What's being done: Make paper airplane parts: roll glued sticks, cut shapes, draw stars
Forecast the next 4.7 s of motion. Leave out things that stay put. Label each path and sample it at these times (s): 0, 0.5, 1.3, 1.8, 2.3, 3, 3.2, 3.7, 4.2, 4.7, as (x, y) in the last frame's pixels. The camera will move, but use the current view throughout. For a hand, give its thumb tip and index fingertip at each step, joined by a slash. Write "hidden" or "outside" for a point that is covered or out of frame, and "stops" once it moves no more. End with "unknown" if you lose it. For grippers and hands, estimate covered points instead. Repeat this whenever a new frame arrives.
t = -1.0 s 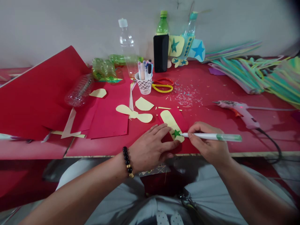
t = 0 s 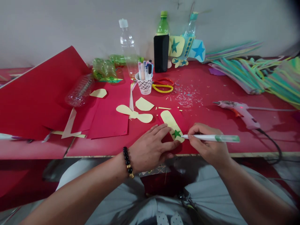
white marker with green end: (210, 137) (207, 135) (203, 134) (204, 134) (204, 134) (207, 133) (204, 134) (204, 134) (208, 134) (227, 126)
right hand: (190, 135)/(191, 140) (187, 132)/(187, 134) (185, 131)/(184, 133) (186, 132)/(185, 134) (185, 131)/(185, 133) (187, 131)/(187, 134) (185, 131)/(185, 133) (185, 132)/(185, 134) (189, 132)/(190, 136) (214, 116)/(206, 113)

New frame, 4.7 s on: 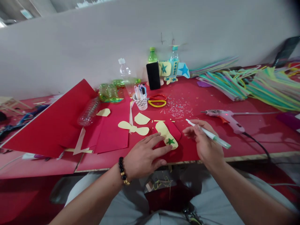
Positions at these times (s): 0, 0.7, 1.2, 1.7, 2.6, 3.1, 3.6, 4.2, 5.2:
white marker with green end: (208, 133) (203, 134) (202, 136) (204, 137) (210, 135) (188, 135) (181, 132) (190, 132) (196, 133)
yellow paper wing with green stars: (166, 134) (167, 140) (171, 135) (177, 134) (165, 109) stops
small red paper cutout: (173, 130) (173, 130) (173, 130) (173, 130) (173, 130) (173, 130) (173, 130) (173, 130) (178, 147)
left hand: (165, 161)/(171, 148) (165, 131)/(163, 124) (167, 137)/(173, 140) (171, 140)/(179, 145) (162, 95)/(170, 93) unknown
right hand: (197, 126)/(192, 123) (193, 127)/(189, 124) (186, 134)/(190, 127) (188, 132)/(194, 126) (195, 130)/(201, 124) (178, 137)/(183, 126) (176, 137)/(176, 125) (178, 133)/(185, 125) (186, 135)/(190, 126)

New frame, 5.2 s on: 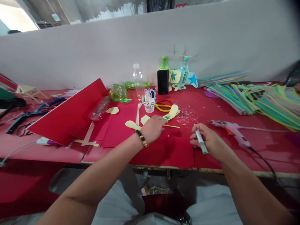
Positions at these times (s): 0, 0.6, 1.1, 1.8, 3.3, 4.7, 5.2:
white marker with green end: (201, 141) (214, 140) (204, 138) (200, 135) (202, 142) (203, 142) (204, 144)
small red paper cutout: (181, 152) (190, 152) (185, 149) (180, 147) (181, 149) stops
left hand: (163, 129)/(167, 125) (165, 122)/(169, 124) (157, 126)/(162, 131) (177, 133)/(174, 135) (180, 165)/(182, 149) (180, 164)/(184, 153) (180, 164)/(184, 153)
right hand: (190, 141)/(194, 133) (202, 141)/(206, 132) (196, 139)/(198, 131) (191, 136)/(194, 128) (187, 137)/(189, 139) (188, 137)/(189, 138) (190, 140)/(191, 142)

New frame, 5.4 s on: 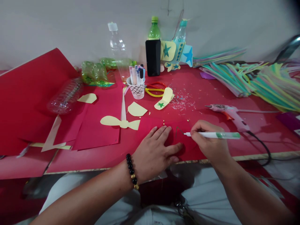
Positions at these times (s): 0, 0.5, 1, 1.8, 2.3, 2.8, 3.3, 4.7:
white marker with green end: (212, 135) (206, 138) (198, 138) (215, 131) (215, 132) (215, 135) (209, 140) (203, 144)
left hand: (179, 159)/(183, 146) (179, 159)/(183, 146) (179, 159)/(182, 146) (179, 160)/(182, 145) (181, 160)/(183, 144) (185, 159)/(188, 144) (187, 164)/(190, 147) (187, 167)/(187, 147)
right hand: (194, 132)/(195, 136) (188, 133)/(188, 136) (180, 135)/(181, 136) (197, 127)/(198, 131) (195, 128)/(197, 132) (194, 130)/(196, 134) (189, 136)/(190, 141) (183, 141)/(185, 147)

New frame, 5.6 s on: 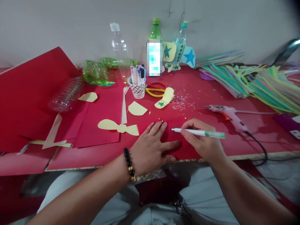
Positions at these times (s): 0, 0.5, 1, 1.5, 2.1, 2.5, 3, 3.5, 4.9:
white marker with green end: (199, 133) (198, 133) (215, 135) (211, 134) (213, 135) (216, 134) (204, 132) (200, 130) (208, 131)
right hand: (183, 130)/(184, 132) (184, 132)/(184, 134) (196, 135)/(199, 138) (195, 133)/(195, 135) (195, 134)/(196, 137) (198, 133)/(201, 138) (189, 129)/(189, 128) (188, 128)/(187, 127) (194, 127)/(193, 127)

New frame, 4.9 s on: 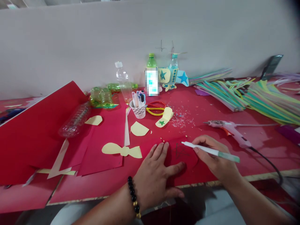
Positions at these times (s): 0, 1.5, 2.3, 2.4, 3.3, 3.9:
white marker with green end: (210, 151) (203, 149) (202, 149) (204, 151) (204, 153) (205, 161)
right hand: (196, 147)/(195, 147) (191, 146)/(190, 146) (190, 148)/(189, 148) (190, 148)/(190, 149) (191, 151)/(190, 152) (191, 158)/(191, 160)

